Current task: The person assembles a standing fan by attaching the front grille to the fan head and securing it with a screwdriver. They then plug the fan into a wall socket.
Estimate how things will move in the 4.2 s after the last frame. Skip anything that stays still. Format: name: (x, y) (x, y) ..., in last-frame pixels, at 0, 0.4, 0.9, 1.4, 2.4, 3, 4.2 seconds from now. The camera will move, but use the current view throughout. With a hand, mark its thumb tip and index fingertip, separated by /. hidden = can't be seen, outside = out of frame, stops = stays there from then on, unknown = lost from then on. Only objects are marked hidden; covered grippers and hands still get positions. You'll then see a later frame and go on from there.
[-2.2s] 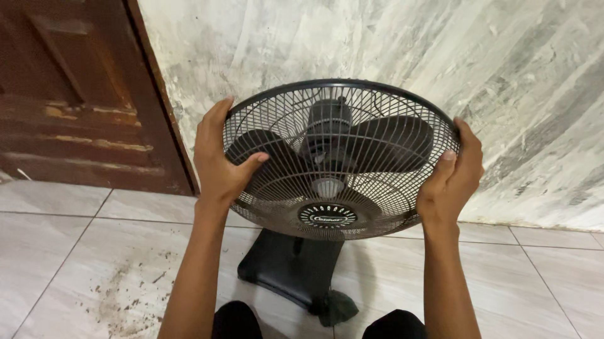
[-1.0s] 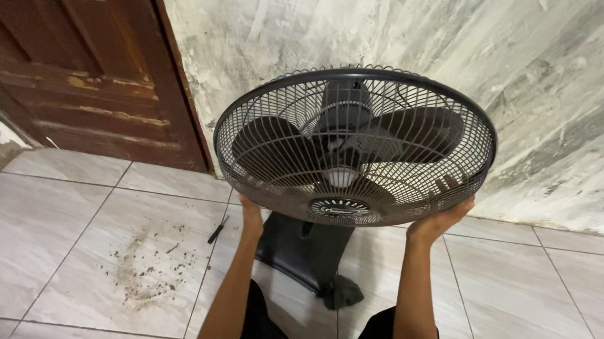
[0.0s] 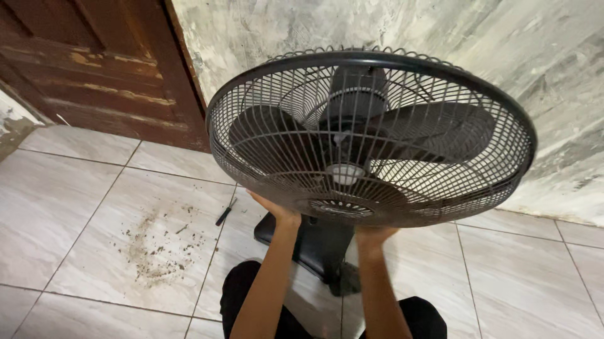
black wire fan front grille: (359, 151) (346, 139) (364, 133) (360, 138) (345, 167) (350, 191) (350, 191)
black-handled screwdriver: (226, 213) (226, 213) (226, 213) (226, 213) (226, 213) (236, 210) (242, 211)
left hand: (250, 191)/(261, 170) (255, 183)/(274, 170) (261, 184)/(276, 168) (255, 182)/(272, 166) (261, 211)/(262, 209) (235, 220)/(234, 214) (244, 222)/(246, 213)
right hand: (411, 215)/(395, 186) (387, 206)/(373, 180) (386, 194)/(368, 179) (360, 196)/(342, 179) (321, 205)/(317, 183) (308, 208)/(302, 197) (297, 216)/(304, 204)

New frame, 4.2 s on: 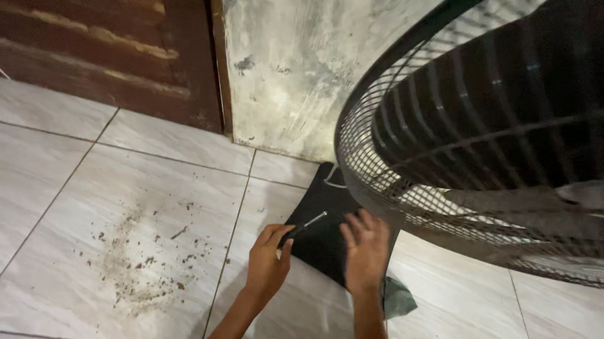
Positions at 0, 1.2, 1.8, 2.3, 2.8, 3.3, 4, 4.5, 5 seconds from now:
black wire fan front grille: (510, 160) (531, 157) (537, 159) (537, 159) (536, 158) (545, 159) stops
black-handled screwdriver: (297, 230) (342, 215) (352, 219) (350, 212) (349, 212) hidden hidden hidden hidden
left hand: (290, 241)/(292, 227) (348, 214)/(350, 202) (359, 210)/(366, 198) (361, 205)/(365, 190) (362, 206)/(365, 192) (352, 207)/(352, 200) (354, 204)/(362, 194) (354, 205)/(360, 193) (351, 211)/(360, 197)
right hand: (376, 235)/(376, 214) (477, 250)/(455, 205) (477, 248)/(461, 208) (477, 248)/(460, 208) (476, 247)/(453, 209) (479, 247)/(462, 209) (475, 241)/(454, 209) (474, 243)/(461, 207) (476, 246)/(460, 208)

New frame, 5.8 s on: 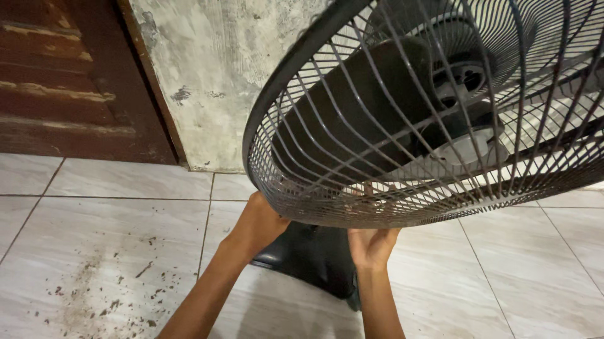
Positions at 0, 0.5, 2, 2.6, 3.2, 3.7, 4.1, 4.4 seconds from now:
black wire fan front grille: (448, 134) (447, 135) (452, 127) (455, 126) (451, 109) (431, 137) (406, 174) (412, 173)
black-handled screwdriver: hidden hidden (284, 216) (285, 212) (281, 200) (293, 213) stops
left hand: (295, 207)/(300, 197) (294, 209)/(295, 201) (297, 209)/(303, 197) (305, 210)/(302, 198) (301, 203)/(299, 194) (305, 212)/(303, 206) (300, 215)/(297, 211) (296, 215)/(294, 212)
right hand: (401, 215)/(382, 189) (402, 215)/(389, 187) (404, 214)/(377, 189) (405, 221)/(384, 192) (409, 215)/(392, 188) (415, 215)/(393, 184) (400, 210)/(386, 178) (395, 212)/(382, 179)

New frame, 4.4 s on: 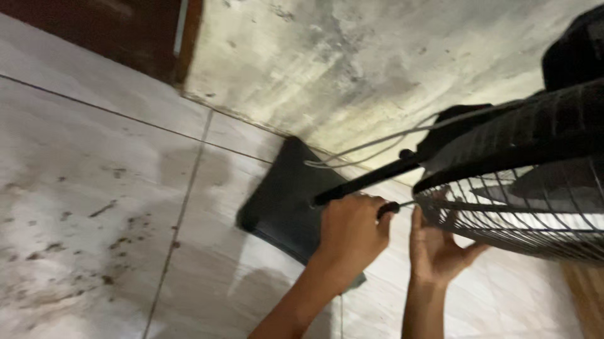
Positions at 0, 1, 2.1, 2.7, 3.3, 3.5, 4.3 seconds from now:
black wire fan front grille: (524, 207) (584, 217) (562, 222) (556, 227) (560, 229) (562, 227) (563, 236)
left hand: (392, 216)/(384, 210) (389, 211)/(391, 196) (391, 203)/(383, 198) (387, 202)/(371, 201) (386, 208)/(378, 201) (384, 209)/(370, 209) (386, 209)/(388, 206)
right hand: (496, 242)/(461, 196) (493, 233)/(467, 200) (481, 229)/(458, 201) (482, 228)/(456, 198) (485, 230)/(458, 202) stops

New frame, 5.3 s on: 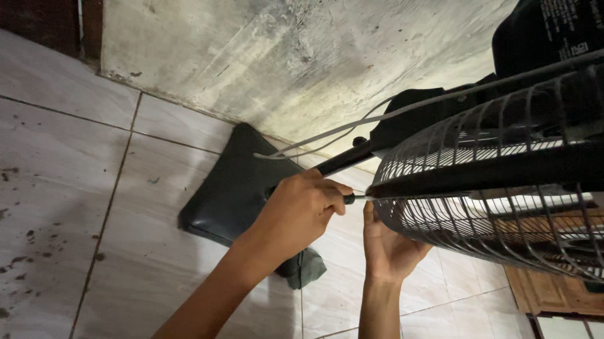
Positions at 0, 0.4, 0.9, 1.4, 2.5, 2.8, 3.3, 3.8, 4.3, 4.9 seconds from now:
black wire fan front grille: (505, 217) (506, 220) (503, 224) (497, 224) (490, 228) (491, 229) (488, 238) (481, 240) (473, 243) (467, 255)
left hand: (338, 204)/(343, 205) (344, 201)/(327, 202) (344, 212)/(337, 205) (346, 212)/(339, 208) (340, 202)/(346, 197) (346, 202)/(344, 203) (350, 209)/(338, 197) (343, 207)/(343, 207) (352, 216)/(348, 206) (334, 218)/(351, 211)
right hand: (442, 223)/(420, 193) (443, 223)/(418, 191) (440, 221)/(419, 191) (434, 220)/(414, 195) (432, 219)/(411, 193) (436, 221)/(416, 197) (439, 223)/(414, 199) (436, 221)/(414, 195) (436, 220)/(409, 194) (424, 218)/(408, 203)

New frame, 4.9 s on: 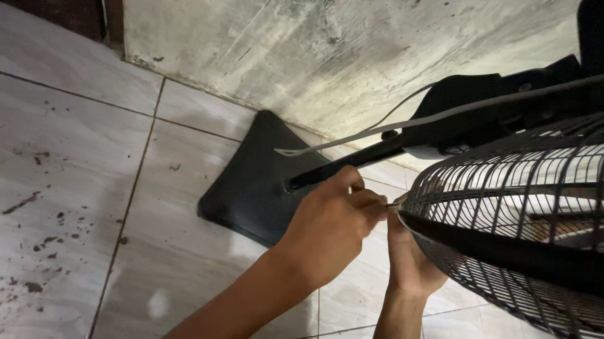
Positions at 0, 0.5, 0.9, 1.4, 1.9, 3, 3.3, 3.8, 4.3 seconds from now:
black wire fan front grille: (519, 268) (518, 258) (519, 262) (518, 264) (516, 253) (518, 260) stops
left hand: (363, 219)/(382, 212) (370, 222)/(367, 219) (367, 213)/(378, 208) (375, 220)/(372, 221) (369, 214)/(372, 204) (370, 225)/(367, 219) (382, 219)/(373, 202) (374, 234)/(369, 233) (380, 217)/(368, 215)
right hand: (467, 221)/(448, 203) (479, 225)/(452, 198) (477, 224)/(450, 197) (478, 227)/(449, 199) (478, 222)/(455, 203) (477, 218)/(454, 199) stops

